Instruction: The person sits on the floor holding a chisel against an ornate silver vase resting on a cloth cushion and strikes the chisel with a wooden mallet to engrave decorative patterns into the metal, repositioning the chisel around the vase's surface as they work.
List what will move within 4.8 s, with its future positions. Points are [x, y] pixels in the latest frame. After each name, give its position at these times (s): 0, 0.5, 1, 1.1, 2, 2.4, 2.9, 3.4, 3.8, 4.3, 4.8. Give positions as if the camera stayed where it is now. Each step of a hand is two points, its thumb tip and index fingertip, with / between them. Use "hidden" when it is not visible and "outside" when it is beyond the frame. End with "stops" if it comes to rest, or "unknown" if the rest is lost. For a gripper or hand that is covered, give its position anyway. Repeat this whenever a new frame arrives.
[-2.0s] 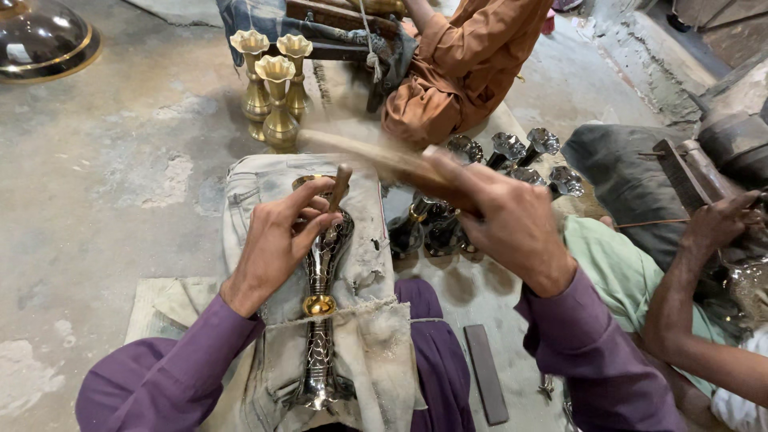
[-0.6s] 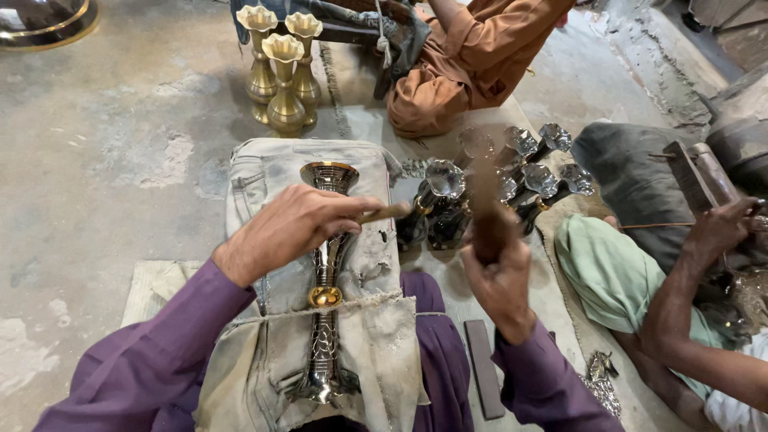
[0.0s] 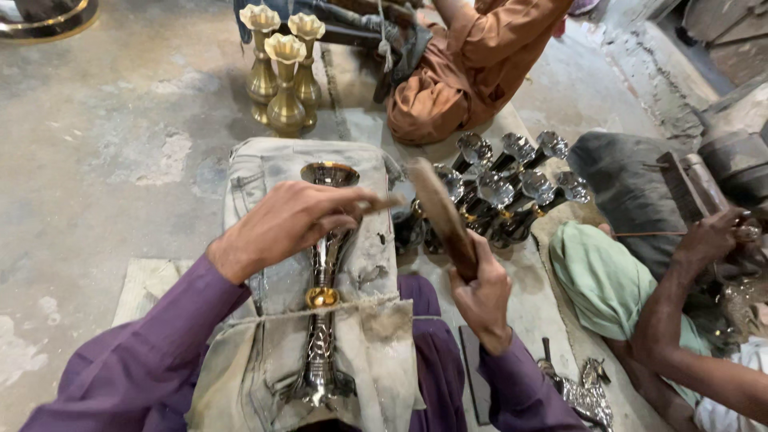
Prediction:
small engraving chisel: [374, 206] [375, 197] [373, 195] [370, 194] [365, 189] [355, 187] [337, 192] [333, 194] [344, 193] [360, 207] [368, 218]
flat wooden mallet stick: [444, 222] [450, 204] [445, 178] [488, 152] [426, 158] [413, 166] [393, 129] [380, 160] [403, 120] [431, 181] [432, 205]
left hand: [353, 228]/[377, 197] [356, 221]/[380, 184] [357, 221]/[372, 184] [354, 218]/[369, 180] [352, 214]/[361, 174] [347, 213]/[349, 176] [340, 217]/[332, 179] [341, 219]/[331, 184] [339, 221]/[339, 182] [345, 229]/[354, 190] [353, 238]/[370, 206]
right hand: [456, 266]/[466, 233] [462, 258]/[474, 216] [482, 229]/[490, 176] [483, 227]/[501, 168] [484, 199]/[468, 145] [477, 197]/[461, 146] [461, 174]/[438, 111] [462, 174]/[422, 125] [462, 199]/[441, 135] [471, 221]/[474, 170] [476, 233]/[476, 193]

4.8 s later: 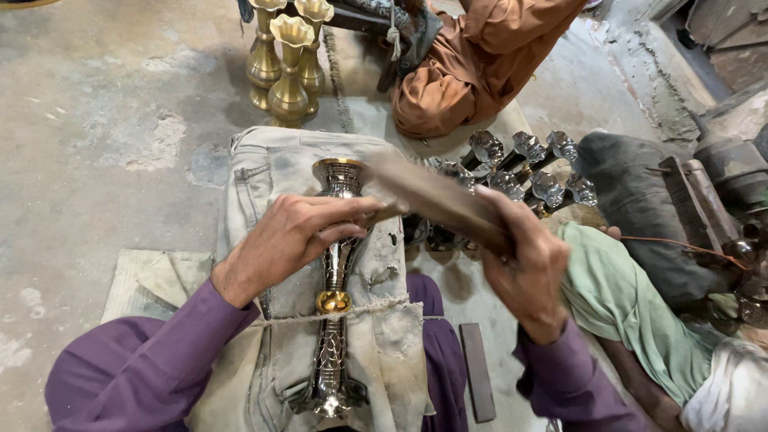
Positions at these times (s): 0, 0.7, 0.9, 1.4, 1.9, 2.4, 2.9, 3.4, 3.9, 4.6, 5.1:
small engraving chisel: [377, 216] [373, 190] [376, 197] [383, 206] [383, 205] [369, 200] [358, 198] [338, 194] [306, 201] [315, 201] [326, 196]
flat wooden mallet stick: [442, 204] [466, 207] [425, 234] [491, 199] [455, 192] [456, 187] [463, 165] [413, 159] [383, 152] [350, 148] [353, 136]
left hand: [361, 236]/[379, 203] [355, 215]/[374, 177] [357, 220]/[383, 183] [361, 228]/[388, 187] [361, 227]/[386, 188] [349, 223]/[365, 184] [341, 222]/[352, 180] [336, 216]/[335, 175] [328, 217]/[310, 200] [331, 219]/[316, 189] [335, 222]/[332, 181]
right hand: [485, 234]/[489, 193] [468, 263]/[485, 218] [457, 281]/[456, 232] [491, 250]/[519, 194] [478, 246]/[500, 189] [478, 248]/[491, 192] [511, 214]/[516, 154] [483, 178]/[461, 130] [419, 145]/[368, 103] [437, 171]/[405, 122] [441, 180]/[413, 128]

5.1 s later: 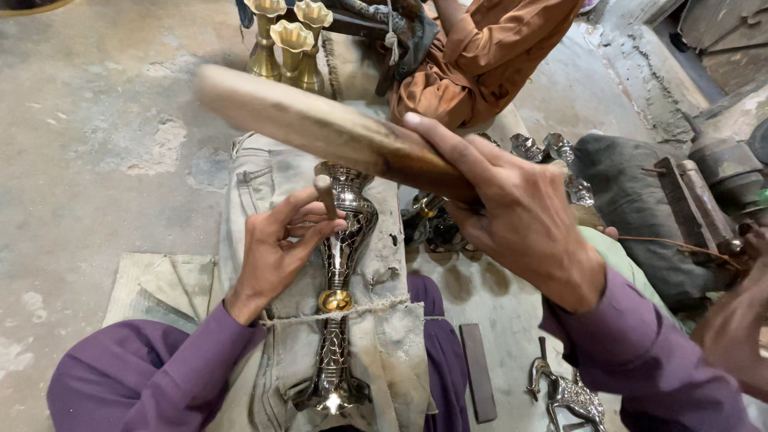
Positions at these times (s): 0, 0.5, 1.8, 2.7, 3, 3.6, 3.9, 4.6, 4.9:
small engraving chisel: [326, 198] [370, 222] [353, 204] [318, 202] [295, 209] [290, 219] [293, 221] [341, 200] [360, 212]
flat wooden mallet stick: [354, 138] [470, 179] [444, 179] [418, 159] [405, 138] [334, 153] [289, 161] [368, 149] [411, 153]
left hand: [335, 223]/[332, 183] [351, 240]/[372, 209] [337, 226]/[348, 189] [332, 222]/[321, 189] [323, 223]/[303, 204] [322, 228]/[297, 212] [324, 229]/[300, 211] [341, 228]/[339, 192] [344, 233]/[357, 197]
right hand: [441, 181]/[413, 130] [482, 225]/[491, 173] [495, 233]/[499, 174] [453, 149]/[416, 106] [407, 124]/[351, 96] [332, 153]/[272, 116] [334, 146]/[279, 101] [451, 175]/[425, 130] [470, 216]/[457, 160]

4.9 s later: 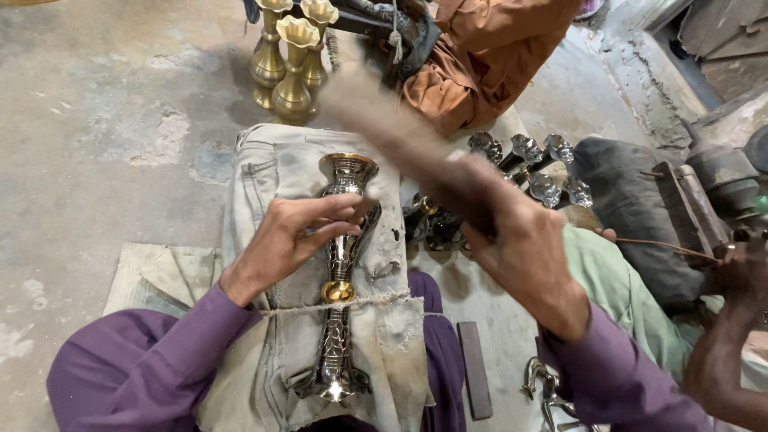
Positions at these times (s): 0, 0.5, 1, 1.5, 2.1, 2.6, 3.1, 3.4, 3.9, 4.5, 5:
small engraving chisel: [362, 208] [380, 235] [317, 195] [322, 198] [310, 195] [368, 220] [384, 238] [382, 240] [332, 203] [317, 201] [332, 197]
flat wooden mallet stick: [414, 150] [454, 243] [455, 209] [412, 136] [398, 146] [478, 267] [471, 237] [428, 246] [430, 223] [365, 129] [364, 115]
left hand: [346, 228]/[359, 193] [356, 247]/[373, 232] [323, 217]/[323, 186] [325, 222]/[326, 186] [326, 220]/[317, 188] [353, 238]/[372, 210] [359, 248]/[386, 225] [359, 248]/[386, 226] [333, 226]/[336, 189] [330, 224]/[318, 190] [337, 226]/[333, 187]
right hand: [471, 213]/[459, 157] [476, 256]/[491, 228] [475, 258]/[481, 212] [477, 197]/[463, 136] [442, 170]/[414, 110] [388, 304]/[407, 286] [439, 286]/[459, 271] [446, 291]/[463, 273] [447, 275]/[460, 226] [462, 170]/[431, 127] [454, 185]/[437, 137]

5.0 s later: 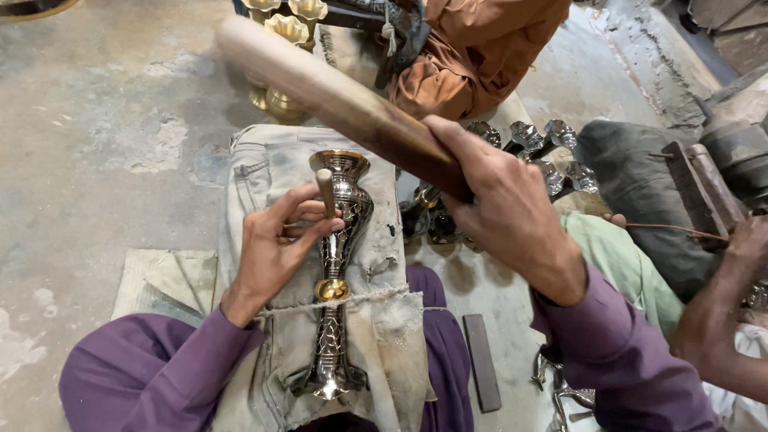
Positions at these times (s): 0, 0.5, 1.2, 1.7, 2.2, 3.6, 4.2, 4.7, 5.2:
small engraving chisel: [328, 194] [347, 197] [373, 231] [298, 197] [297, 202] [383, 235] [372, 231] [326, 207] [299, 205]
flat wooden mallet stick: [354, 110] [408, 119] [490, 229] [408, 196] [399, 150] [464, 216] [453, 240] [427, 210] [372, 159]
left hand: [335, 224]/[328, 184] [337, 226]/[344, 186] [349, 246]/[371, 217] [314, 224]/[298, 191] [315, 224]/[297, 194] [357, 248]/[382, 223] [348, 247]/[373, 216] [327, 228]/[327, 189] [314, 227]/[295, 193]
right hand: [449, 177]/[428, 129] [458, 200]/[446, 150] [463, 247]/[478, 226] [459, 233]/[447, 184] [421, 137]/[385, 110] [439, 286]/[467, 255] [439, 291]/[456, 263] [442, 269]/[459, 219] [455, 197]/[428, 139]

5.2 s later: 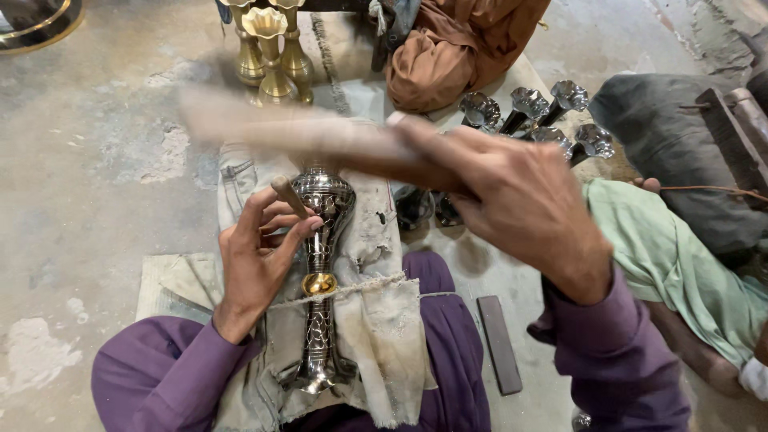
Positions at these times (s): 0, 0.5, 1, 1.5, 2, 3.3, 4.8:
small engraving chisel: [294, 200] [303, 198] [322, 192] [355, 207] [365, 220] [380, 222] [323, 196]
flat wooden mallet stick: [354, 146] [349, 165] [368, 161] [395, 183] [460, 211] [450, 203] [429, 169]
left hand: [311, 221]/[289, 188] [317, 218]/[300, 181] [323, 223]/[316, 182] [337, 233]/[351, 191] [340, 244]/[365, 203] [352, 239]/[380, 209] [327, 223]/[320, 183]
right hand: [448, 177]/[408, 119] [417, 171]/[391, 120] [447, 192]/[426, 136] [458, 236]/[453, 195] [455, 262]/[464, 238] [439, 280]/[462, 249] [453, 239]/[469, 193]

